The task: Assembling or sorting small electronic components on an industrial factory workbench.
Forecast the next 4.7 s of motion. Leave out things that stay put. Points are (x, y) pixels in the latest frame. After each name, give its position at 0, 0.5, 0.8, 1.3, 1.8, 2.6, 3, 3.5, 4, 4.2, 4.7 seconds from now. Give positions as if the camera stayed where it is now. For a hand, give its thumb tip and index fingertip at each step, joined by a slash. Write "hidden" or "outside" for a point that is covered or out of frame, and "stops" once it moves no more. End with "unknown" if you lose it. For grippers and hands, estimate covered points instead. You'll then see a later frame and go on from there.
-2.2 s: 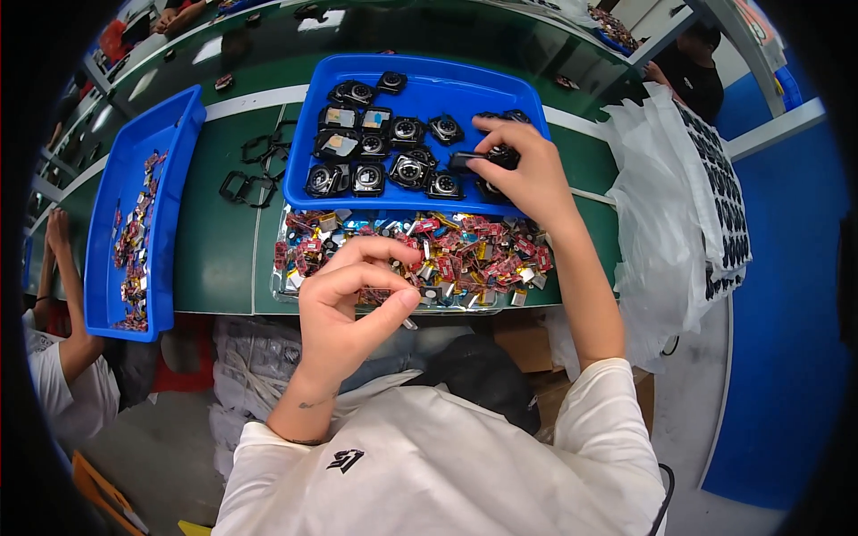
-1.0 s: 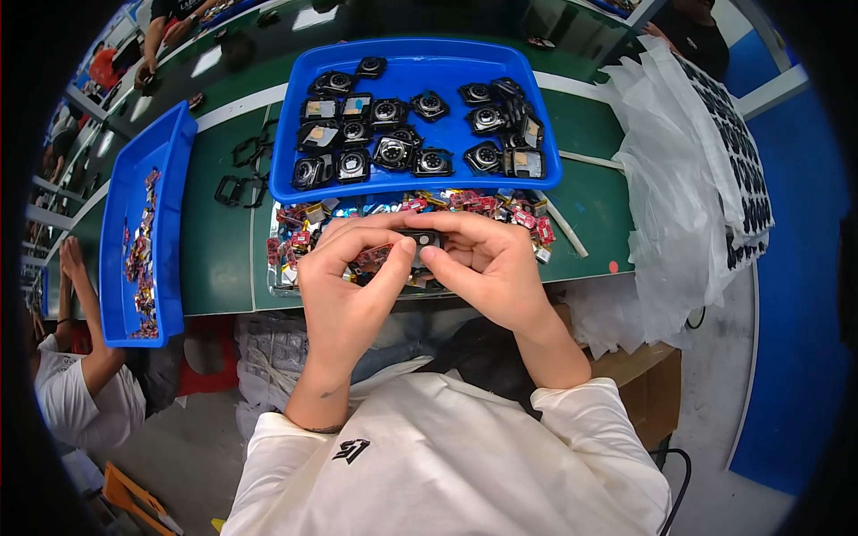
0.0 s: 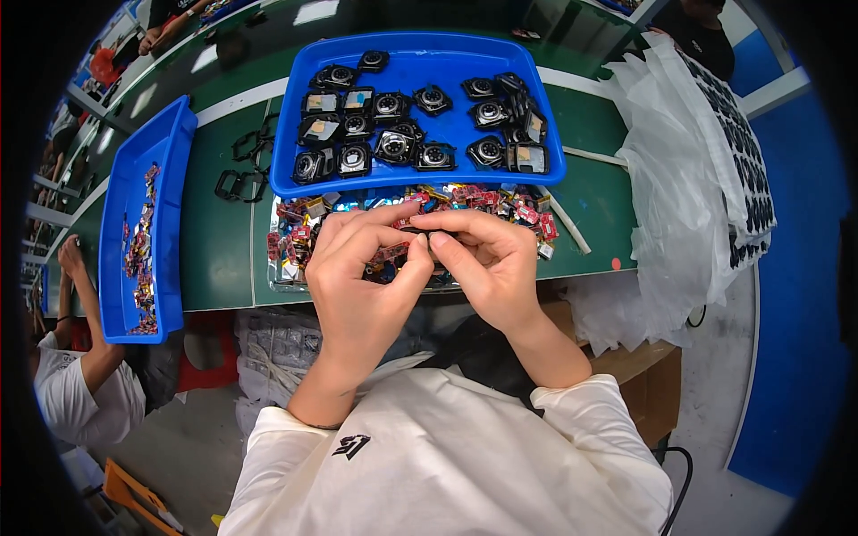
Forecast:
black watch case: (429, 236) (445, 233) (443, 234) (447, 234) (450, 241) (549, 49) (592, 59) (583, 55) (538, 39) stops
red circuit board with battery: (394, 252) (427, 236) (425, 239) (420, 250) (428, 249) (546, 52) (590, 62) (584, 56) (541, 40) stops
left hand: (417, 243)/(408, 240) (415, 249)/(409, 234) (413, 253)/(408, 242) (411, 272)/(407, 264) (414, 269)/(413, 258) (218, 245)/(216, 233) (218, 232)/(210, 220) (246, 219)/(251, 225) (315, 221)/(300, 218) (313, 222)/(298, 227) (376, 272)/(375, 248)
right hand: (438, 236)/(420, 217) (452, 224)/(439, 205) (454, 227)/(437, 208) (443, 235)/(442, 209) (450, 242)/(448, 222) (555, 53)/(552, 47) (593, 56)/(594, 59) (598, 56)/(600, 58) (544, 110)/(527, 108) (439, 227)/(428, 200) (430, 240)/(420, 228)

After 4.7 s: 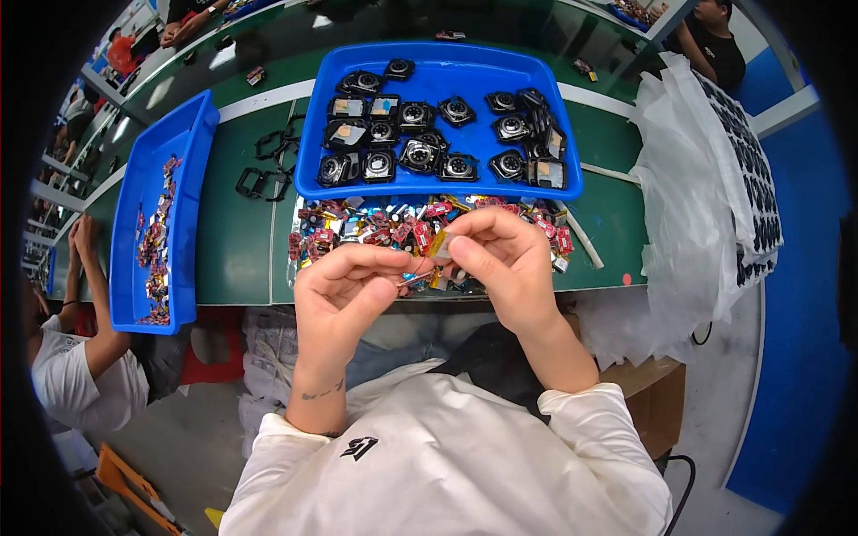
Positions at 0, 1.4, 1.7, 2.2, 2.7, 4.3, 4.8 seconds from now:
red circuit board with battery: (424, 263) (432, 308) (404, 296) (394, 315) (385, 313) (394, 266) (395, 269)
left hand: (402, 276)/(401, 253) (409, 305)/(413, 299) (407, 301)/(405, 277) (429, 317)/(426, 306) (412, 316)/(411, 313) (425, 253)/(425, 249) (423, 249)/(417, 248)
right hand: (455, 249)/(445, 236) (465, 266)/(454, 263) (452, 285)/(449, 273) (454, 312)/(460, 309) (477, 265)/(480, 259) (447, 261)/(435, 224) (444, 260)/(430, 224)

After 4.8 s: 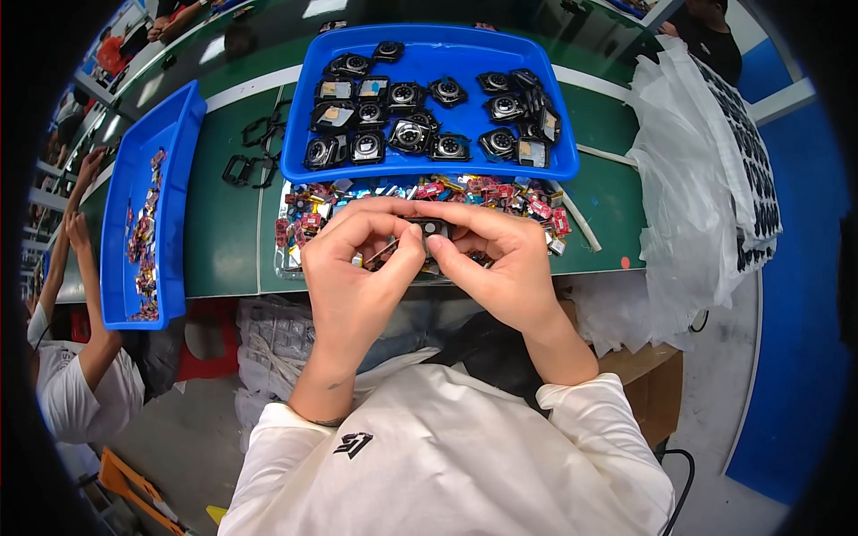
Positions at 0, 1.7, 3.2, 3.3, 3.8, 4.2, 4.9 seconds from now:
black watch case: (429, 230) (454, 233) (605, 57) stops
red circuit board with battery: (383, 249) (433, 232) (605, 56) stops
red circuit board with battery: hidden hidden (460, 195) (455, 194) (444, 228) (416, 252) (399, 255)
left hand: (414, 231)/(408, 230) (427, 253)/(405, 242) (437, 208)/(429, 200) (433, 207)/(426, 199) (427, 242)/(412, 238) (399, 249)/(388, 250) (425, 276)/(411, 244)
right hand: (435, 242)/(421, 205) (453, 250)/(459, 223) (489, 180)/(480, 161) (484, 187)/(476, 168) (450, 237)/(448, 208) (433, 252)/(437, 243) (444, 243)/(440, 228)

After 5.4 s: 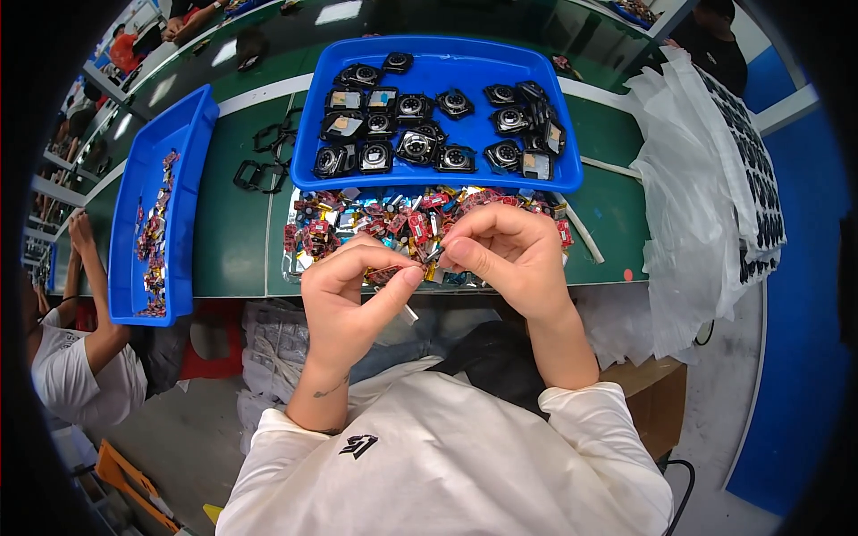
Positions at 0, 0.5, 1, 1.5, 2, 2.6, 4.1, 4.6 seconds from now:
black watch case: (536, 165) (536, 165) (536, 165) (537, 163) (469, 208) (441, 232) (462, 229) (478, 233)
red circuit board with battery: (386, 276) (388, 285) (387, 283) (370, 278) (384, 257) (396, 249) (433, 222) (451, 244)
left hand: (415, 275)/(413, 265) (423, 287)/(420, 276) (418, 287)/(412, 285) (399, 275)/(395, 271) (428, 251)/(424, 242) (426, 236)/(424, 228) (434, 248)/(427, 227) (440, 264)/(434, 251)
right hand: (452, 251)/(447, 235) (452, 256)/(454, 261) (453, 254)/(459, 249) (546, 163)/(539, 139) (478, 201)/(467, 161) (447, 234)/(437, 201) (475, 221)/(474, 194) (474, 236)/(483, 216)

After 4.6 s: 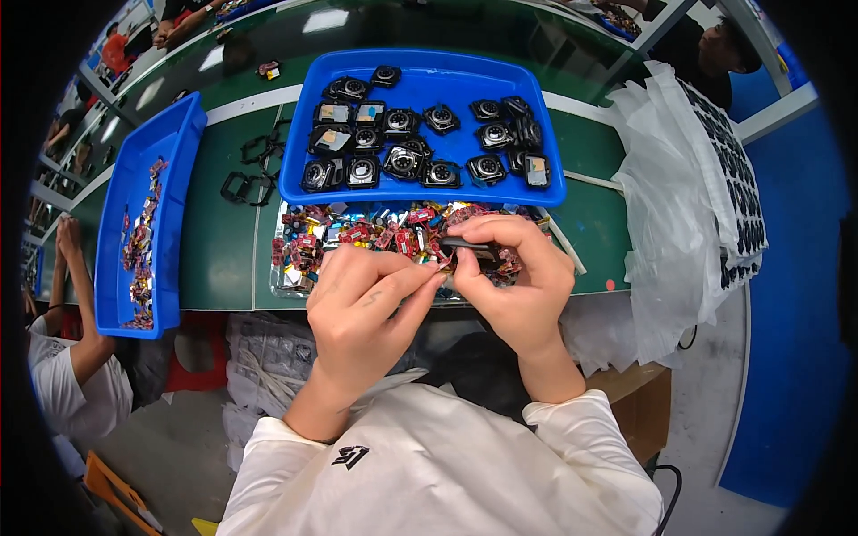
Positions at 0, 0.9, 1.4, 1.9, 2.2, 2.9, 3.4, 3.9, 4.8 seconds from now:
black watch case: (468, 249) (471, 224) (548, 74) (541, 69) (528, 61) stops
red circuit board with battery: (444, 261) (459, 213) (547, 75) (540, 69) (528, 60) stops
red circuit board with battery: hidden hidden hidden hidden hidden (413, 239) (416, 259) (390, 260) (387, 296)
left hand: (428, 279)/(423, 267) (433, 269)/(415, 261) (378, 243)/(368, 251) (361, 213)/(364, 213) (363, 232)/(373, 211) (417, 254)/(413, 210) (407, 268)/(397, 243) (391, 266)/(392, 237) (406, 290)/(404, 284)
right hand: (461, 251)/(470, 231) (487, 221)/(479, 201) (552, 63)/(551, 60) (519, 82)/(501, 79) (437, 229)/(435, 217) (431, 242)/(424, 228) (433, 246)/(429, 223) (417, 284)/(416, 258) (443, 273)/(441, 250)

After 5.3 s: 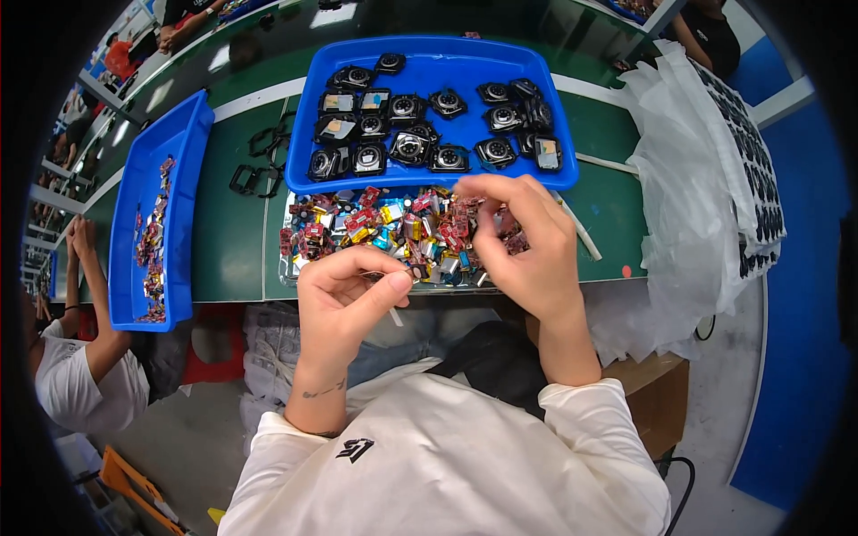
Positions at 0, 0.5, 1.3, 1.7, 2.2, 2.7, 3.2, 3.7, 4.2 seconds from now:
black watch case: (496, 153) (496, 153) (492, 170) (419, 211) (416, 217) (430, 212) (447, 228) (438, 242) (436, 276)
red circuit board with battery: (386, 281) (388, 277) (370, 264) (367, 237) (369, 238) (403, 222) (420, 241) (406, 233) (420, 266)
left hand: (404, 282)/(404, 274) (407, 276)/(408, 265) (402, 262)/(402, 253) (404, 222)/(405, 212) (402, 219)/(400, 215) (407, 229)/(400, 210) (416, 260)/(410, 239) (410, 249)/(393, 242) (419, 272)/(413, 260)
right hand: (484, 212)/(473, 194) (516, 154)/(509, 132) (482, 148)/(482, 128) (424, 222)/(418, 180) (419, 229)/(417, 196) (437, 211)/(439, 188) (436, 227)/(441, 204) (427, 244)/(438, 225) (440, 276)/(427, 258)

